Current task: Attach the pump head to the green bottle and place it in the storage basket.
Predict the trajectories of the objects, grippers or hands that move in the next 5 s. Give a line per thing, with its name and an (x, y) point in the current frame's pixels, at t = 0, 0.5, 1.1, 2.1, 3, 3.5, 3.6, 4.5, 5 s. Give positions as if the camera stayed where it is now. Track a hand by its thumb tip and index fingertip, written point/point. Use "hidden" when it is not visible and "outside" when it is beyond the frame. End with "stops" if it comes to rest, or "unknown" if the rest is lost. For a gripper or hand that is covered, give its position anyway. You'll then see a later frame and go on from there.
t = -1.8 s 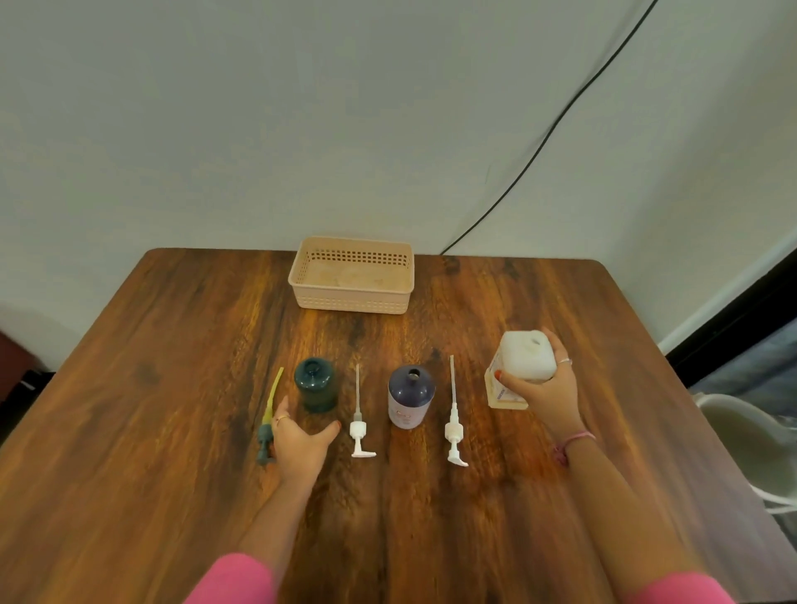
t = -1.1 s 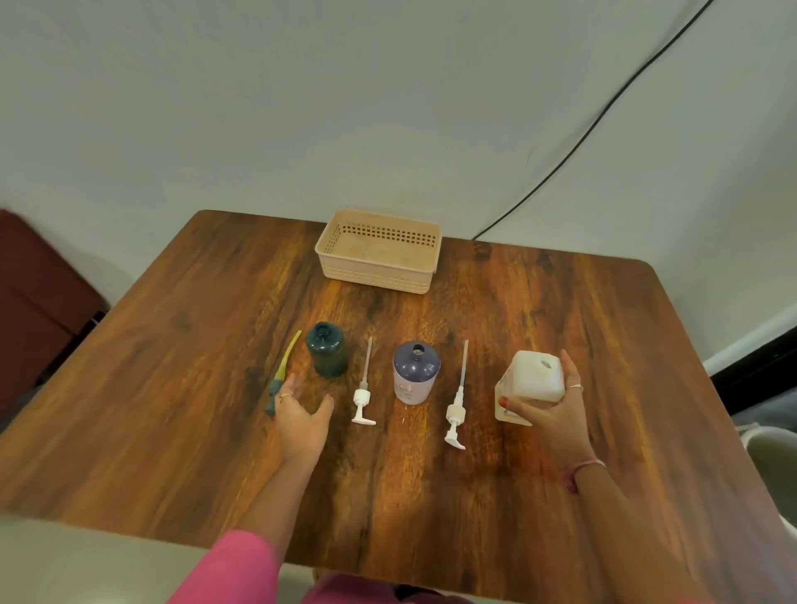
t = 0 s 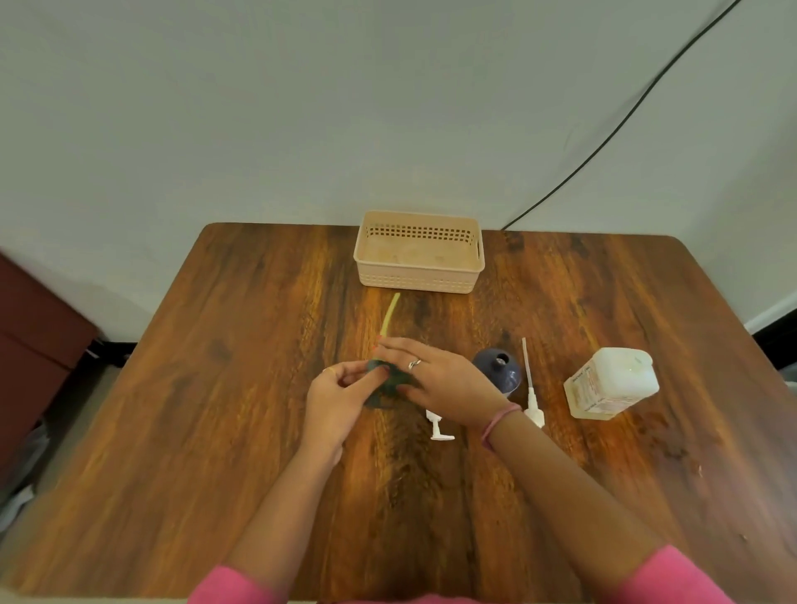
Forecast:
green bottle: (396, 377) (396, 377) (388, 359) (472, 213) (537, 129) (549, 126) (548, 127) (555, 124) (553, 132)
green pump head with yellow tube: (376, 367) (432, 341) (477, 300) (610, 23) (581, 14) (588, 20) (580, 23) (595, 16) (592, 33)
left hand: (385, 368)/(378, 367) (371, 379)/(352, 350) (406, 384)/(381, 350) (497, 246)/(449, 202) (563, 166)/(499, 117) (573, 166)/(509, 114) (573, 168)/(509, 115) (578, 168)/(513, 114) (579, 175)/(513, 123)
right hand: (400, 382)/(374, 346) (421, 358)/(419, 324) (460, 305)/(467, 288) (589, 23)/(583, 3) (551, 38)/(546, 26) (570, 59)/(566, 33) (566, 59)/(565, 47) (574, 56)/(554, 31) (572, 71)/(543, 43)

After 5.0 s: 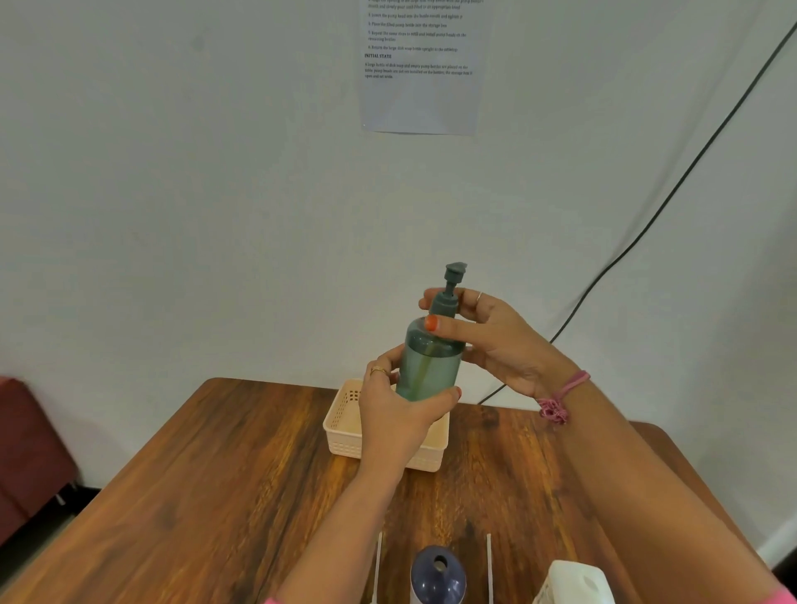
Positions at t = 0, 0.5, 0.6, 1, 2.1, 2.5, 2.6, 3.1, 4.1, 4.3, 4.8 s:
green bottle: (431, 359) (432, 361) (432, 360) (435, 361) (426, 366) (425, 369) (425, 373) (422, 373) (404, 369) (403, 367) (386, 371)
green pump head with yellow tube: (446, 300) (447, 304) (447, 303) (451, 305) (440, 310) (439, 314) (443, 317) (438, 318) (419, 318) (415, 316) (397, 321)
left hand: (462, 389)/(410, 346) (463, 390)/(412, 347) (464, 390)/(413, 347) (464, 393)/(415, 348) (457, 398)/(409, 356) (454, 402)/(405, 357) (454, 405)/(406, 359) (450, 405)/(401, 360) (433, 399)/(386, 357) (430, 399)/(385, 356) (415, 395)/(372, 359)
right hand: (431, 324)/(425, 298) (433, 325)/(426, 298) (432, 322)/(430, 302) (435, 322)/(428, 305) (426, 328)/(435, 311) (424, 332)/(425, 310) (412, 330)/(428, 316) (417, 335)/(420, 313) (392, 332)/(406, 321) (402, 327)/(396, 315) (375, 328)/(392, 323)

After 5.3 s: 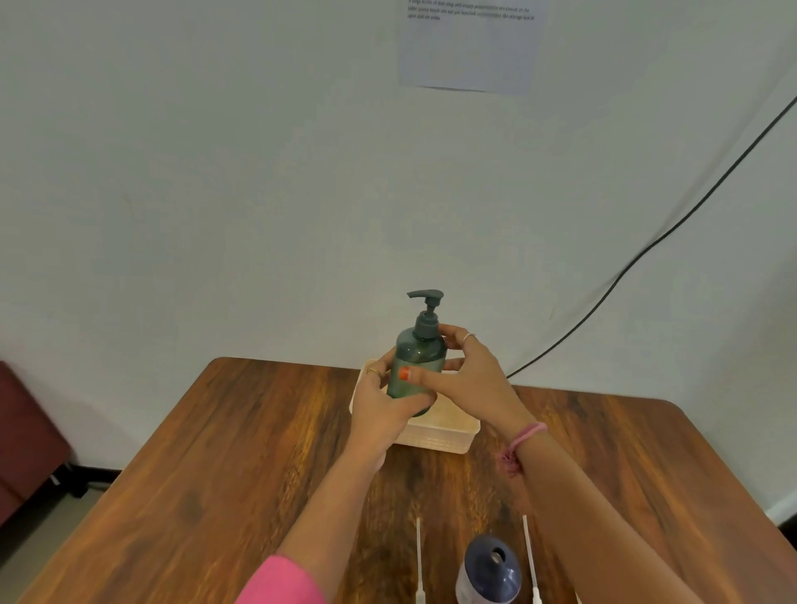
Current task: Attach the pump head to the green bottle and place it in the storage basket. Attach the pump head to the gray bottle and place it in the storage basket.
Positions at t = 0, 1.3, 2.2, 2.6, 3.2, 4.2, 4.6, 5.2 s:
green bottle: (417, 369) (384, 393) stops
green pump head with yellow tube: (427, 321) (390, 371) stops
gray bottle with dark purple top: (488, 574) (488, 574) (488, 574) (488, 574) (488, 574) (479, 524) (502, 460) (539, 398)
shorter white pump head: (420, 597) (420, 597) (420, 597) (420, 597) outside (594, 402) (589, 354) (579, 330)
left hand: (438, 393)/(405, 352) (337, 413)/(336, 402) (354, 470)/(356, 456) (380, 546)/(381, 527) (383, 554)/(367, 521) (531, 548)/(475, 488) (562, 484)/(504, 423) (606, 408)/(540, 348)
right hand: (403, 370)/(429, 323) (371, 391)/(395, 374) (397, 450)/(412, 426) outside/(414, 584) outside/(427, 603) (597, 408)/(591, 386) (594, 365)/(584, 338) (583, 348)/(575, 316)

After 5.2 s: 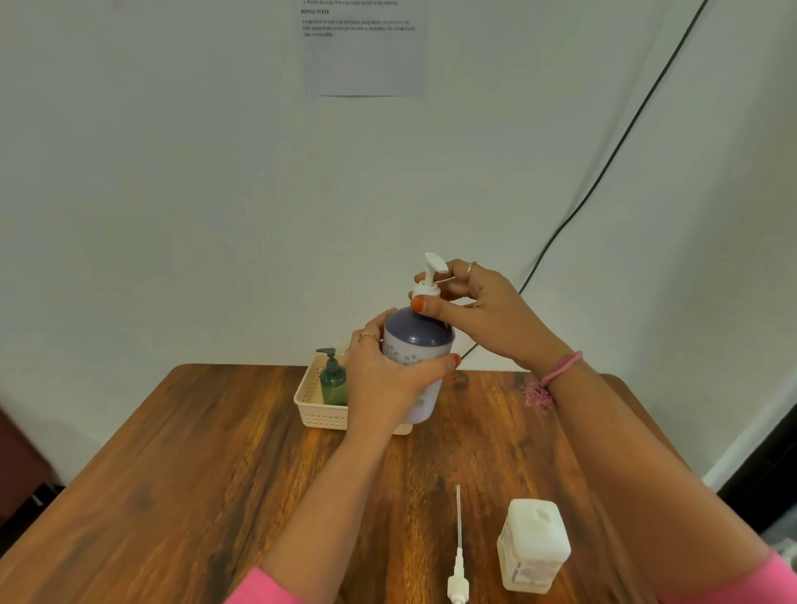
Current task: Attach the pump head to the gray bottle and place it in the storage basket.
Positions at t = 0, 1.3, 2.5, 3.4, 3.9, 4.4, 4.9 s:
gray bottle with dark purple top: (417, 359) (421, 360) (415, 357) (389, 358) (381, 382) stops
shorter white pump head: (426, 290) (429, 294) (416, 303) (390, 329) (381, 361) stops
left hand: (454, 356)/(399, 310) (459, 353)/(405, 310) (438, 355)/(397, 306) (336, 386)/(332, 372) (323, 402)/(323, 393) (323, 417)/(323, 407) (351, 479)/(353, 464)
right hand: (414, 301)/(418, 278) (418, 309)/(420, 291) (401, 343)/(417, 294) (369, 356)/(397, 330) (365, 381)/(389, 363) (371, 389)/(391, 371) (429, 490)/(419, 476)

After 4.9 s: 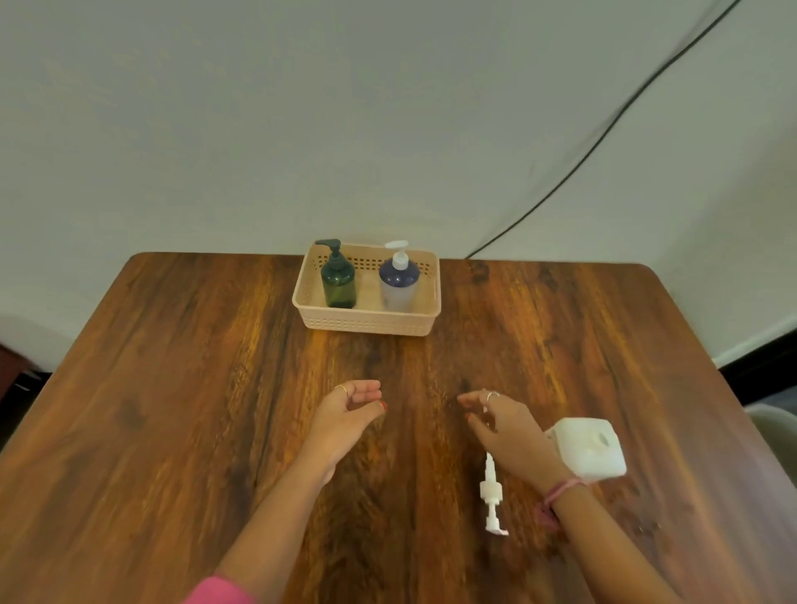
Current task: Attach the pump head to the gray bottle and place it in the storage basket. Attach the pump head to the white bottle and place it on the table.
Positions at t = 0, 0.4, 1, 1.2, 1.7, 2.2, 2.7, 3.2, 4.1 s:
longer white pump head: (491, 491) (490, 491) (585, 433) (666, 380) (746, 324) (693, 271) (648, 266) (664, 257) (629, 293)
square white bottle: (587, 451) (587, 451) (587, 451) (587, 451) (579, 457) (540, 405) (567, 383) (583, 382) (590, 384)
left hand: (381, 403)/(381, 385) (430, 462)/(429, 442) (504, 481)/(494, 452) (582, 497)/(540, 423) (600, 475)/(566, 407) (569, 424)/(536, 348) (601, 390)/(556, 311) (623, 391)/(576, 306) (631, 388)/(581, 289)
right hand: (470, 411)/(456, 395) (507, 516)/(470, 492) (589, 458)/(588, 430) (674, 403)/(672, 379) (766, 338)/(758, 307) (716, 283)/(705, 247) (668, 283)/(660, 240) (695, 275)/(676, 230) (631, 327)/(648, 278)

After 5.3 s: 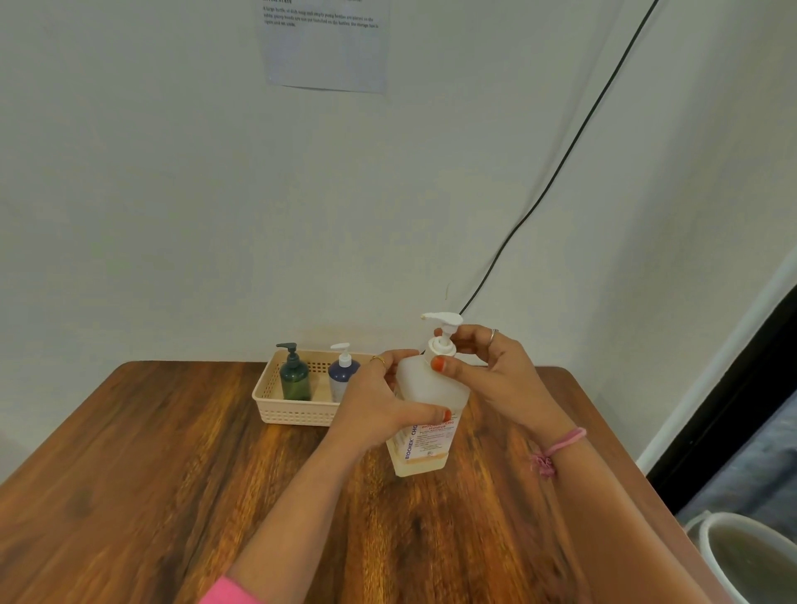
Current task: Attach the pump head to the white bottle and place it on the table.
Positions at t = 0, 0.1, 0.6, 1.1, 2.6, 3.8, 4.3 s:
longer white pump head: (441, 345) (440, 345) (439, 350) (445, 350) (435, 362) (422, 370) (426, 364)
square white bottle: (426, 412) (424, 412) (422, 415) (426, 414) (414, 425) (410, 433) (415, 428)
left hand: (447, 412)/(421, 352) (447, 411)/(418, 351) (443, 414)/(417, 353) (448, 416)/(421, 353) (438, 427)/(413, 367) (431, 437)/(404, 375) (432, 431)/(407, 374)
right hand: (436, 362)/(439, 334) (435, 362)/(439, 334) (439, 372)/(436, 333) (438, 380)/(437, 337) (411, 376)/(427, 348) (410, 387)/(419, 357) (403, 385)/(419, 360)

